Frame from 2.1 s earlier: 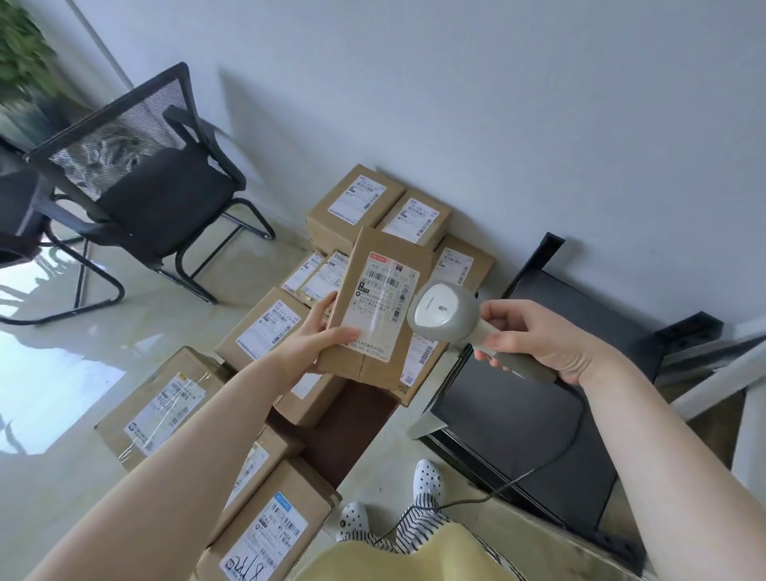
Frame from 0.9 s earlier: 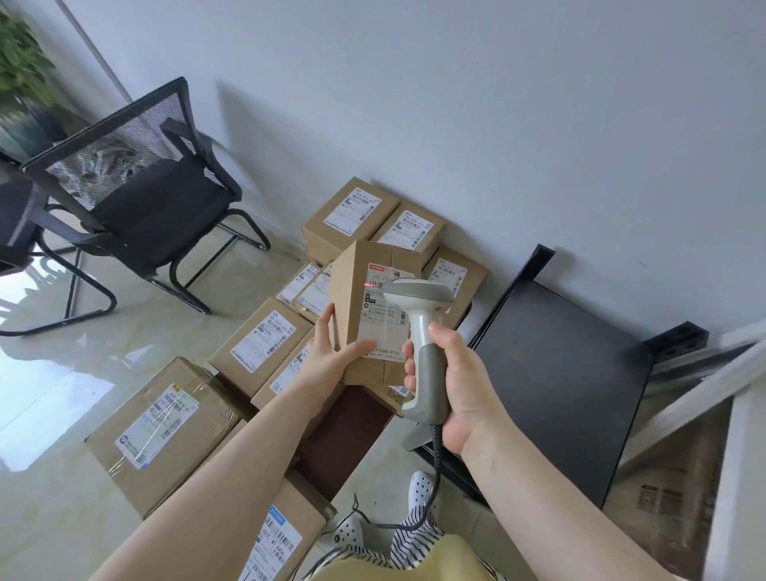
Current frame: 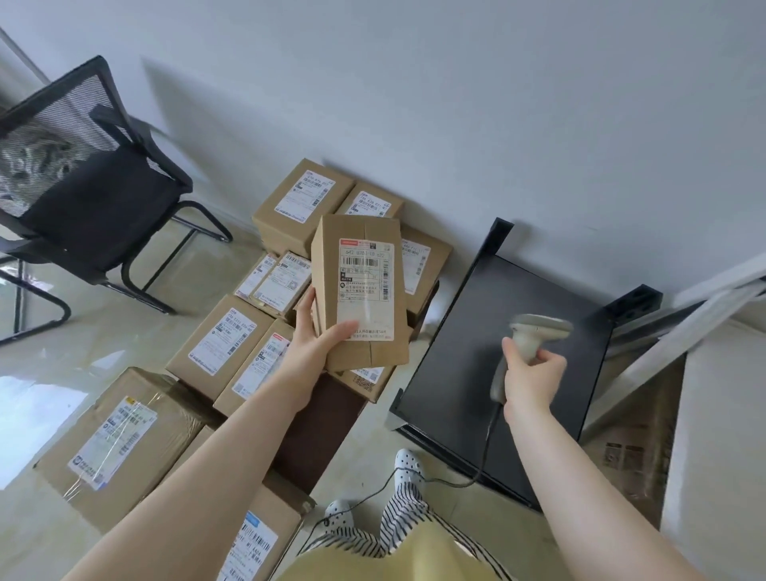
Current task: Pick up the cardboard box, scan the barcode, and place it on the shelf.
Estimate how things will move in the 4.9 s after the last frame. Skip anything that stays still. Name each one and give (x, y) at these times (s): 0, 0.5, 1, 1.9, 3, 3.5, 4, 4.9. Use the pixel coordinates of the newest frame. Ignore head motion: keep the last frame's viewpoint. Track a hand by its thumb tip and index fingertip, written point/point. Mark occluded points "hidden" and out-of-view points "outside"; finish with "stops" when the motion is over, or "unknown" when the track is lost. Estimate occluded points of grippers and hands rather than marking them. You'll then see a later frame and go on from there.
tall cardboard box with red-logo label: (361, 291) (401, 291) (400, 299) outside outside outside outside outside
gray corded barcode scanner: (524, 346) (507, 349) stops
left hand: (360, 326)/(323, 284) (397, 326)/(355, 285) (399, 337)/(351, 290) outside outside outside outside outside
right hand: (510, 336)/(533, 350) (503, 346)/(522, 354) (502, 326)/(517, 332) outside outside outside outside outside

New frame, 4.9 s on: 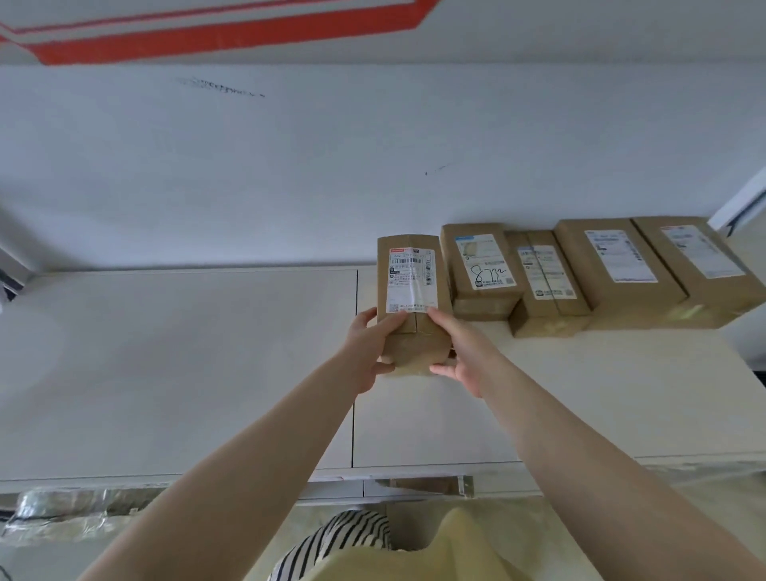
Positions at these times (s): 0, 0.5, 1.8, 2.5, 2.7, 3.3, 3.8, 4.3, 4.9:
tall cardboard box with red-logo label: (413, 300) (426, 270) (418, 270) hidden hidden hidden hidden hidden hidden
left hand: (407, 315)/(384, 312) (421, 279)/(407, 278) (312, 394)/(312, 386) outside outside outside outside outside outside
right hand: (423, 310)/(429, 319) (437, 272)/(432, 308) (380, 370)/(380, 375) outside outside outside outside outside outside

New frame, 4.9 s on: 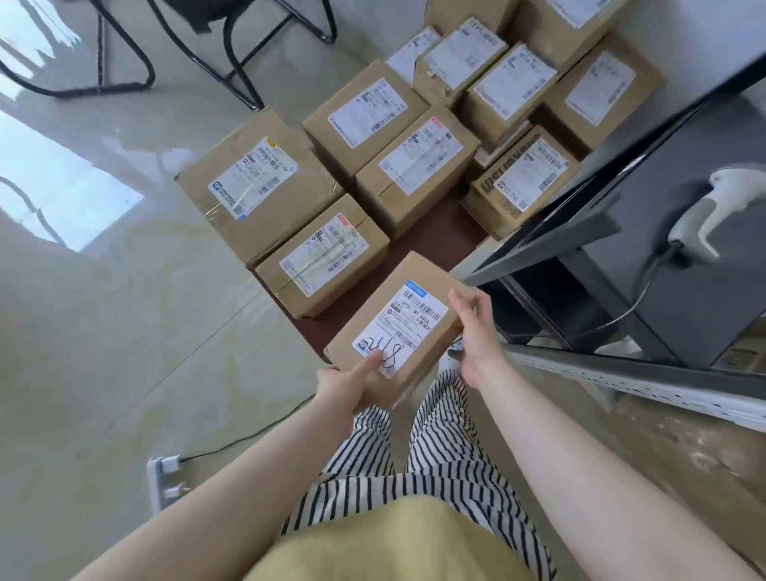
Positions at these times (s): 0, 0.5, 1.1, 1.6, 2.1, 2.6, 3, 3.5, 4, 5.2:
gray corded barcode scanner: (716, 210) (716, 210) (716, 210) (721, 201) (733, 188) outside outside outside outside outside
cardboard box with blue-logo label and handwriting: (399, 328) (472, 255) (633, 143) (609, 68) (587, 63) (627, 19) (617, 37) (598, 43) (599, 41) (589, 26)
left hand: (383, 351)/(355, 365) (465, 296)/(409, 299) (669, 149)/(567, 116) (637, 70)/(560, 55) (592, 68)/(553, 57) (637, 9)/outside (644, 14)/outside (617, 29)/(555, 2) (617, 38)/(546, 5) (592, 45)/(518, 12)
right hand: (447, 290)/(455, 291) (538, 175)/(535, 174) outside/(696, 33) outside (720, 196)/(754, 207) outside outside outside outside outside

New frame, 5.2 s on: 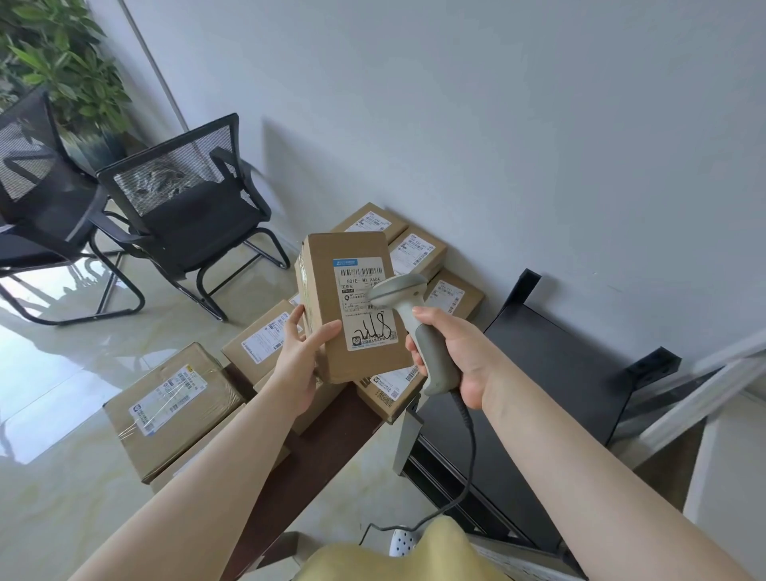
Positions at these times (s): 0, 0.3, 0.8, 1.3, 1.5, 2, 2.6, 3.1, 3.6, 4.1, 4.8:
gray corded barcode scanner: (415, 321) (414, 327) (454, 327) (527, 387) (522, 388) (523, 392) (521, 368) stops
cardboard box with blue-logo label and handwriting: (354, 305) (349, 304) (353, 305) (379, 326) (382, 326) (377, 312) (350, 448) outside outside outside outside
left hand: (338, 324)/(308, 304) (336, 321)/(303, 304) (338, 324)/(307, 310) (368, 344)/(340, 329) (372, 345)/(344, 328) (366, 339)/(359, 324) (304, 547)/(324, 467) outside outside outside outside
right hand: (409, 310)/(409, 335) (410, 316)/(406, 337) (449, 317)/(444, 329) (518, 385)/(533, 393) (515, 393)/(531, 397) (523, 394)/(537, 405) (384, 539)/(386, 464) outside outside unknown

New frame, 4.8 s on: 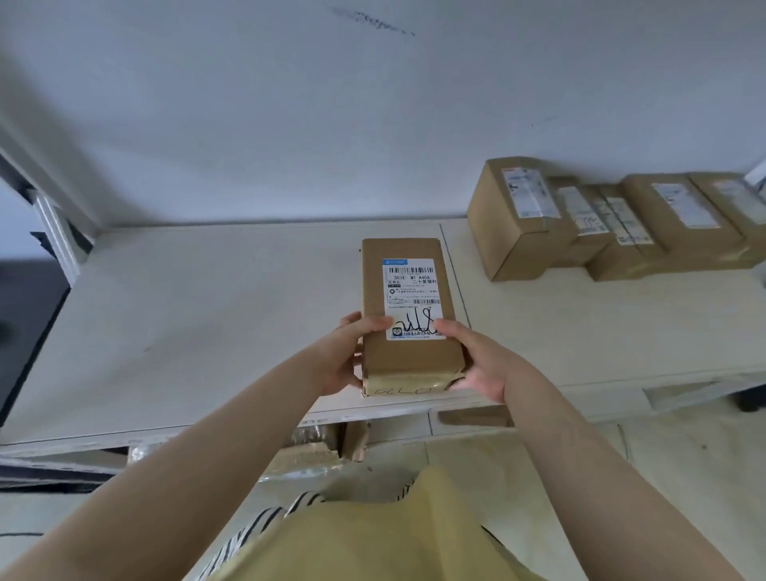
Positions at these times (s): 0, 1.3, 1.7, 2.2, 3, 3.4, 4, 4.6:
cardboard box with blue-logo label and handwriting: (410, 311) (463, 230) (460, 222) (460, 224) (460, 224) hidden hidden hidden
left hand: (398, 324)/(380, 314) (469, 245)/(439, 244) (464, 237)/(440, 235) (459, 246)/(429, 252) (148, 500)/(152, 482) outside outside outside
right hand: (424, 325)/(419, 327) (488, 240)/(484, 272) (481, 228)/(480, 261) (480, 244)/(478, 274) (225, 426)/(221, 429) outside outside outside

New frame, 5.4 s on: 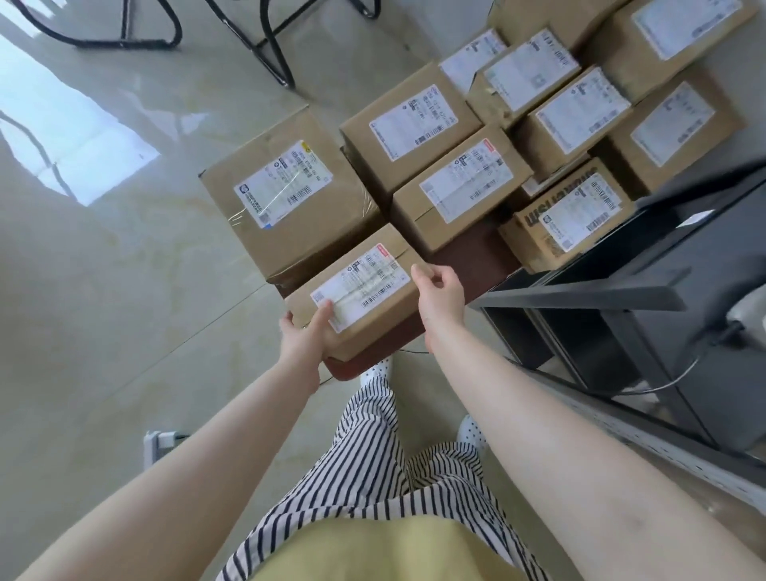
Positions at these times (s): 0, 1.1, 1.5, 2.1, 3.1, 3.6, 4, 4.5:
gray corded barcode scanner: (749, 314) (749, 314) (749, 314) (749, 314) outside (762, 274) outside outside
taped cardboard box with red-logo label: (358, 291) (553, 277) outside outside outside outside outside (726, 92)
left hand: (329, 298)/(298, 309) (508, 306)/(475, 311) (752, 319)/(659, 301) outside/(699, 280) outside outside outside/(730, 61) outside/(654, 66)
right hand: (416, 265)/(417, 268) (703, 178)/(653, 204) outside outside outside outside outside outside

